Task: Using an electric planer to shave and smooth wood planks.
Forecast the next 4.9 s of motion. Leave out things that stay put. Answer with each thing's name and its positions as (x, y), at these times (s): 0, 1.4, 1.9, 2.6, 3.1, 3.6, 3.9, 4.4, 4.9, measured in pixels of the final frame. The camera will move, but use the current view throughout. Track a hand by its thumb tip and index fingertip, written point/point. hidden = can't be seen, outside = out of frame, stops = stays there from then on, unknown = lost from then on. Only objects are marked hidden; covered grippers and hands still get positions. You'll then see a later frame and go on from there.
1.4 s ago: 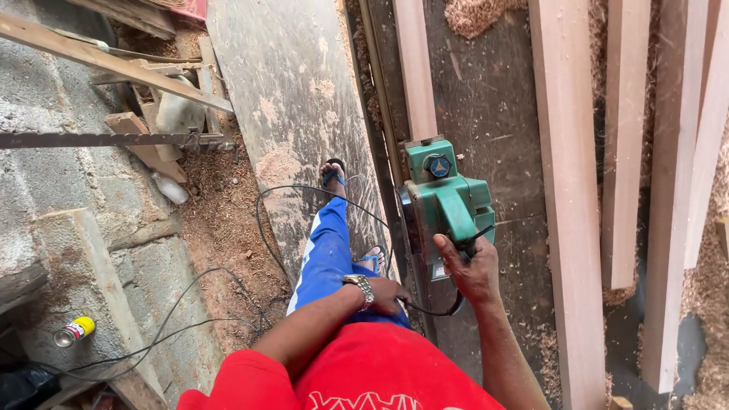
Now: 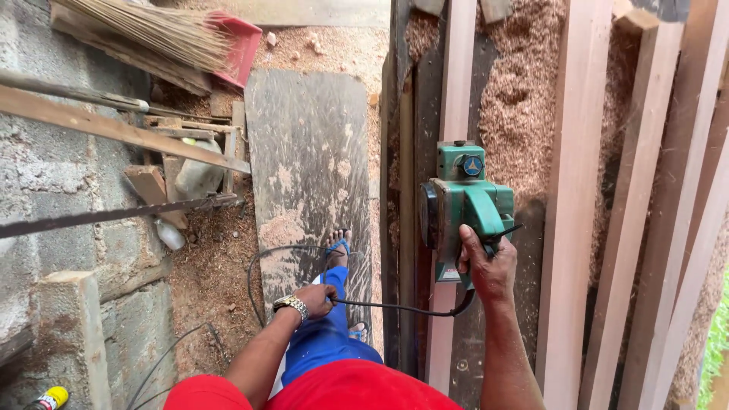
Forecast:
green electric planer: (467, 208) (481, 10) outside (510, 45) (474, 218) (465, 194) (464, 152) (468, 75) outside
black power cord: (364, 304) (379, 232) (381, 229) (355, 268) (344, 290) (346, 298) (348, 279) (355, 250) (362, 224)
left hand: (330, 304)/(334, 301) (326, 273)/(323, 273) (301, 308)/(299, 310) (281, 318)/(280, 321) (264, 314)/(267, 319) (260, 315)/(265, 323) (264, 313)/(267, 318) (274, 300)/(275, 304) (285, 303)/(286, 302)
right hand: (465, 228)/(466, 242) (488, 0)/(493, 25) outside (517, 67)/(525, 68) (480, 244)/(485, 253) (467, 214)/(473, 222) (465, 164)/(472, 174) (474, 75)/(480, 90) outside

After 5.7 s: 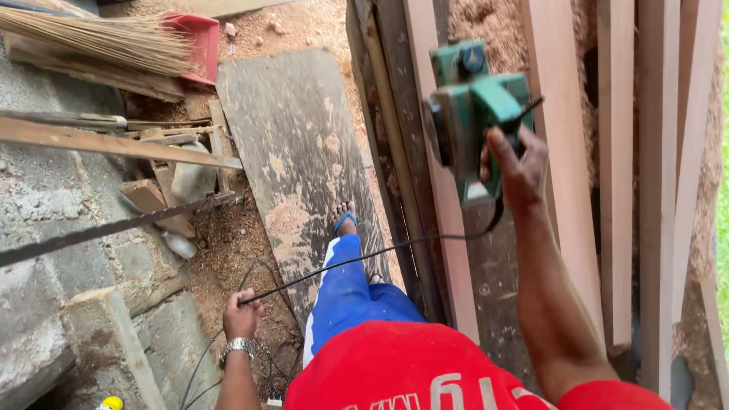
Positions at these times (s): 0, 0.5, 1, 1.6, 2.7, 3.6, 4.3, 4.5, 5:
green electric planer: (476, 116) (487, 335) (483, 388) (493, 396) (494, 346) (485, 243) (476, 191) (473, 169) (467, 110)
black power cord: (342, 264) (353, 331) (347, 351) (331, 361) (332, 346) (332, 309) (318, 284) (313, 281) (310, 260)
left hand: (250, 290)/(253, 295) (284, 311)/(282, 315) (289, 345)/(287, 345) (289, 357)/(287, 358) (272, 361)/(272, 363) (262, 329)/(264, 331) (241, 308)/(244, 310) (236, 308)/(239, 309) (237, 291)/(239, 291)
right hand: (492, 134)/(488, 139) (501, 367)/(494, 352) outside outside (472, 381)/(481, 369) (473, 265)/(477, 257) (467, 203)/(468, 210) (464, 179)/(465, 189) (454, 121)/(459, 140)

